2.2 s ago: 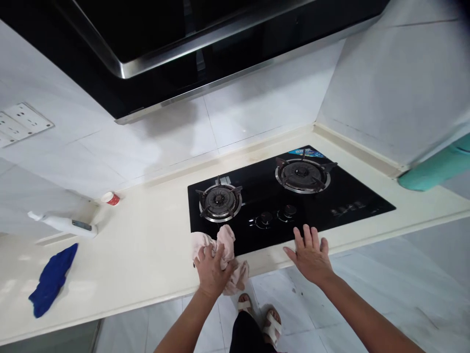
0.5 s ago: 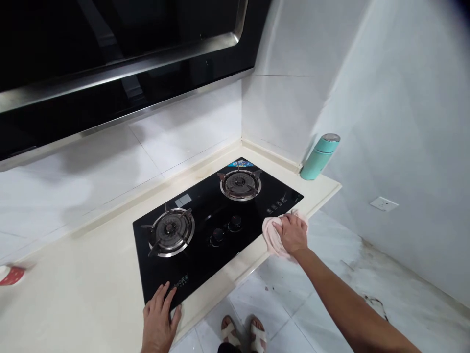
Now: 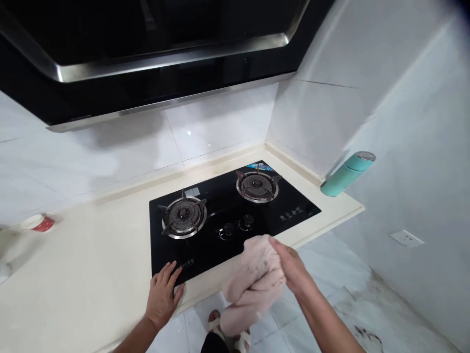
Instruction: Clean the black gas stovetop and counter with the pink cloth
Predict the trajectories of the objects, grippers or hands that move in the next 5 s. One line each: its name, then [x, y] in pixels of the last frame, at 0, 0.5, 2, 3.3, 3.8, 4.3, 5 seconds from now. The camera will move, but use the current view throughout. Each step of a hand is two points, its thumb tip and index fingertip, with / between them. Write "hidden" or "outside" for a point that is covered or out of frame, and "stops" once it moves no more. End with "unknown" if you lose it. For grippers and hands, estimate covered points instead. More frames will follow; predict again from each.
pink cloth: [254, 279] hidden [235, 216] [237, 232] [252, 235] [266, 238] [229, 215]

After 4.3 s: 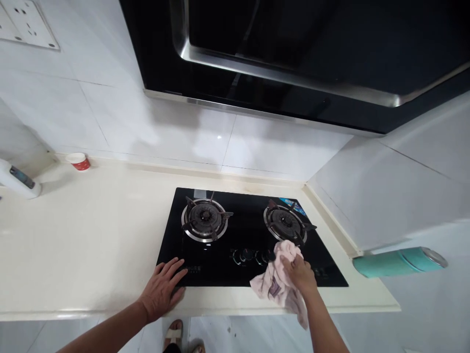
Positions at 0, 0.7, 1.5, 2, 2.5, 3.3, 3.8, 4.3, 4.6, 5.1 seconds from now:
pink cloth: [282, 280] [252, 238] [207, 266] outside [147, 328] [182, 250] [195, 262] [97, 275] [140, 293] [225, 267]
left hand: [179, 286]/[188, 272] [181, 288]/[189, 272] [175, 282]/[181, 277] [144, 316]/[164, 312] [140, 308]/[144, 303] [203, 263]/[196, 244] [200, 291]/[205, 271] [98, 290]/[112, 274] [138, 313]/[151, 301] [233, 288]/[242, 264]
right hand: [283, 255]/[288, 252] [228, 238]/[227, 229] [175, 310]/[175, 294] [174, 343]/[181, 321] [176, 314]/[178, 295] [229, 278]/[240, 270] [230, 284]/[241, 273] [231, 281]/[241, 273] [231, 281]/[241, 272] [234, 287]/[241, 277]

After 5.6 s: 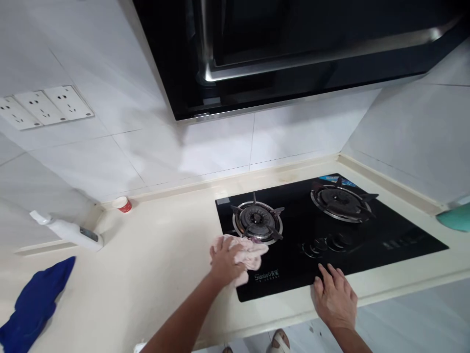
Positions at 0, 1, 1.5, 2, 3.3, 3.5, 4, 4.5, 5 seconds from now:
pink cloth: [241, 255] [204, 213] [222, 276] outside outside outside [340, 317] [214, 342] outside
left hand: [242, 265]/[243, 247] [212, 212]/[210, 205] [237, 286]/[231, 274] outside [201, 298]/[196, 286] [201, 298]/[196, 286] [204, 301]/[198, 287] [192, 314]/[195, 301] outside
right hand: [319, 278]/[320, 265] [318, 279]/[321, 266] [320, 280]/[323, 266] [335, 300]/[328, 288] outside/[250, 344] [343, 342]/[340, 321] [330, 305]/[347, 300] [207, 343]/[228, 326] outside/[180, 352]

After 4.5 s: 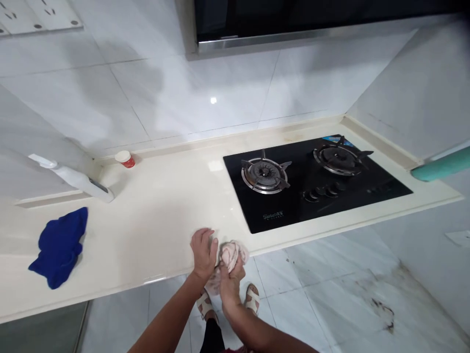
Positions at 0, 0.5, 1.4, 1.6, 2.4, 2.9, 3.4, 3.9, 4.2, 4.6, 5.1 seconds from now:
pink cloth: [229, 261] [195, 302] [214, 252] [218, 243] [188, 266] [161, 279] [234, 257] [211, 265] [166, 277] [121, 280] [168, 268]
left hand: [213, 242]/[213, 234] [190, 322]/[190, 281] [225, 271]/[227, 250] [231, 258]/[229, 234] [197, 293]/[190, 276] [151, 294]/[151, 263] [233, 269]/[241, 245] [206, 275]/[215, 254] [155, 286]/[163, 267] [101, 281]/[108, 254] unknown
right hand: [224, 261]/[238, 252] [199, 295]/[208, 265] [234, 258]/[232, 243] [233, 243]/[230, 228] [198, 282]/[193, 266] [281, 223]/[291, 214] stops

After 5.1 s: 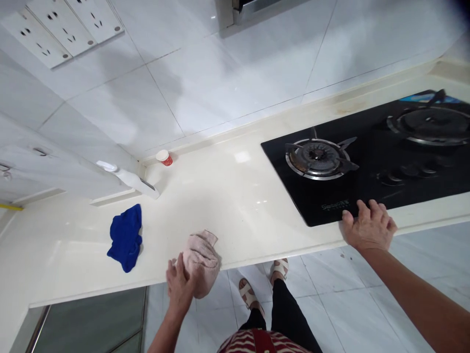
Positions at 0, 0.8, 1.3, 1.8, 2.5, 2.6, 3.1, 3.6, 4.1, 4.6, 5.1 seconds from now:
pink cloth: [220, 259] [286, 243] [200, 228] [203, 229] [203, 229] [203, 229] [207, 228] [246, 239] [296, 230] [271, 187] [249, 150]
right hand: [346, 213]/[358, 199] [345, 213]/[358, 201] [347, 213]/[357, 198] [346, 212]/[359, 200] [347, 212]/[359, 198] [348, 212]/[359, 198] [347, 212]/[358, 199] [225, 252]/[218, 238] [304, 218]/[303, 209] [261, 189]/[259, 182] [235, 156]/[243, 142]

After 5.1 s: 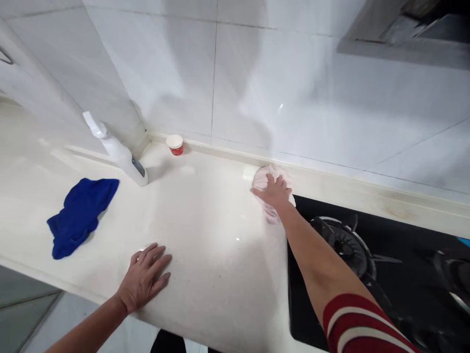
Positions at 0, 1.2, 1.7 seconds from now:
pink cloth: [272, 190] [285, 328] [257, 215]
right hand: [253, 188]/[270, 178] [260, 332]/[280, 315] [241, 210]/[252, 198]

